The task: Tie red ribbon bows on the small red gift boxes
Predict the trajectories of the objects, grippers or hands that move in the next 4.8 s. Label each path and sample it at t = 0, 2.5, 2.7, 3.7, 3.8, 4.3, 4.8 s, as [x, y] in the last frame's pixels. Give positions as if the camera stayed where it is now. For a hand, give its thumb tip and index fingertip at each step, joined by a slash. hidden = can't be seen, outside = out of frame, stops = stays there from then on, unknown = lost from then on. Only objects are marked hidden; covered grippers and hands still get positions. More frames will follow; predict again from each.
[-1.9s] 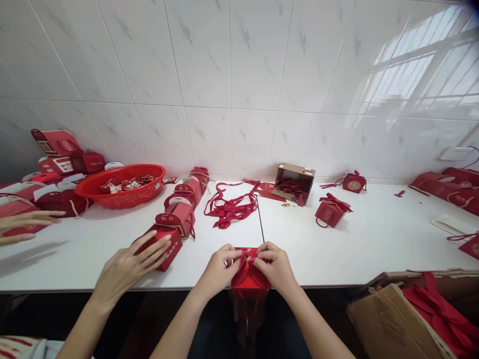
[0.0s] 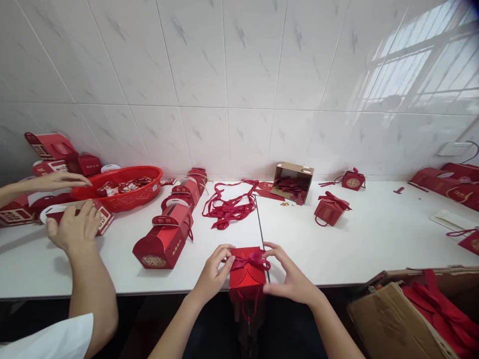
small red gift box with bow: [247, 272] [355, 186] stops
small red gift box: [158, 247] hidden [217, 259] [219, 264] [219, 261] [221, 256] [223, 254]
red satin ribbon: hidden hidden hidden [276, 243] [286, 242] stops
right hand: [265, 288]/[262, 261] [300, 247]/[300, 239] [262, 244]/[256, 235] [299, 266]/[293, 264] [309, 267]/[304, 265] [315, 258]/[310, 255] [320, 256]/[316, 253]

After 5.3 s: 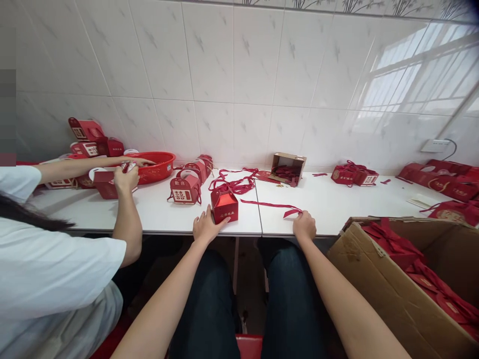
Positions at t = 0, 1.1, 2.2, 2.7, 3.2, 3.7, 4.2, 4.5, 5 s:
small red gift box: [225, 205] [223, 208] [223, 208] [223, 208] [223, 208] [224, 209] [231, 208] [233, 208] [236, 208]
red satin ribbon: [276, 205] [268, 202] hidden [248, 240] [268, 195] [264, 182] [252, 195] [256, 199] [257, 200]
right hand: [302, 214]/[300, 214] [283, 214]/[281, 218] unknown

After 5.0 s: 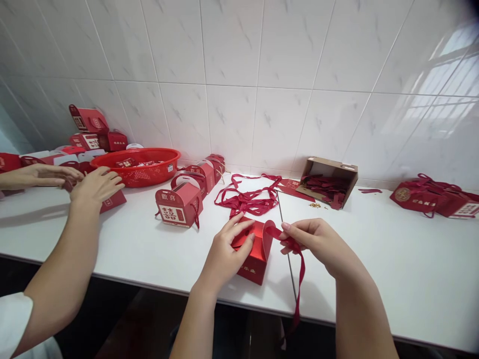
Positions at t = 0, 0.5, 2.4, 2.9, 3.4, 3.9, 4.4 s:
small red gift box: [252, 252] [255, 258] [269, 265] [271, 272] [271, 272] [272, 269] [271, 265]
red satin ribbon: [301, 259] [299, 261] [357, 246] [269, 255] [267, 256] [244, 229] [271, 237]
left hand: [252, 235]/[255, 221] [256, 241]/[263, 230] [249, 238]/[259, 220] [247, 242]/[254, 218] [242, 224]/[252, 222] [197, 222]/[198, 225] [253, 230]/[249, 225]
right hand: [281, 223]/[278, 242] [278, 228]/[277, 245] [455, 224]/[429, 222] [261, 224]/[258, 232] [259, 228]/[256, 234] [304, 220]/[299, 220] [291, 251]/[290, 252]

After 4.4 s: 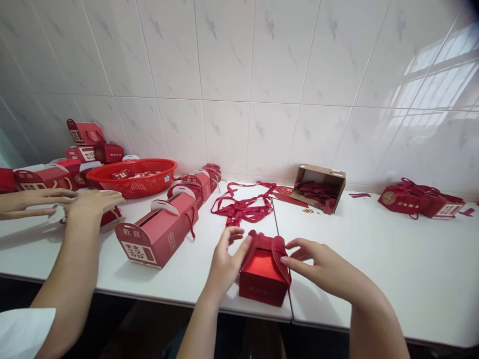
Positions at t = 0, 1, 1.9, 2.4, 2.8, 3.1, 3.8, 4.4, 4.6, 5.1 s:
red satin ribbon: [266, 243] [276, 243] [270, 240] [267, 244] [267, 241] [264, 241] [267, 237] [274, 235] [278, 235] [290, 240]
left hand: [247, 237]/[244, 233] [236, 235]/[223, 248] [229, 235]/[218, 237] [233, 243]/[226, 242] [230, 244]/[224, 254] [239, 279]/[239, 272] [211, 229]/[211, 229] [209, 205]/[206, 204] [229, 178]/[228, 179] [265, 148]/[263, 152]
right hand: [283, 256]/[283, 257] [294, 228]/[301, 241] [299, 230]/[311, 240] [295, 245]/[298, 247] [303, 245]/[303, 251] [298, 282]/[282, 265] [311, 218]/[318, 203] [332, 205]/[329, 203] [333, 197]/[327, 196] [325, 160]/[312, 163]

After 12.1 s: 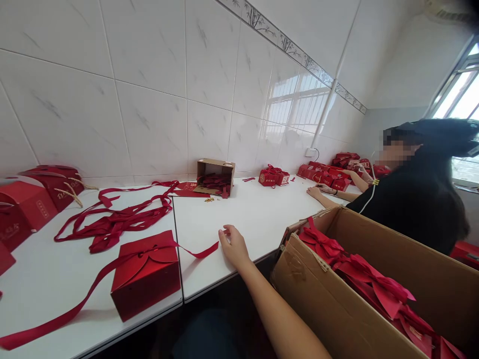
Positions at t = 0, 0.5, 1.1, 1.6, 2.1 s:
right hand: [221, 231]/[222, 227] [220, 238]/[222, 234] [213, 248]/[212, 243] [139, 356]/outside [143, 348]/[107, 356]

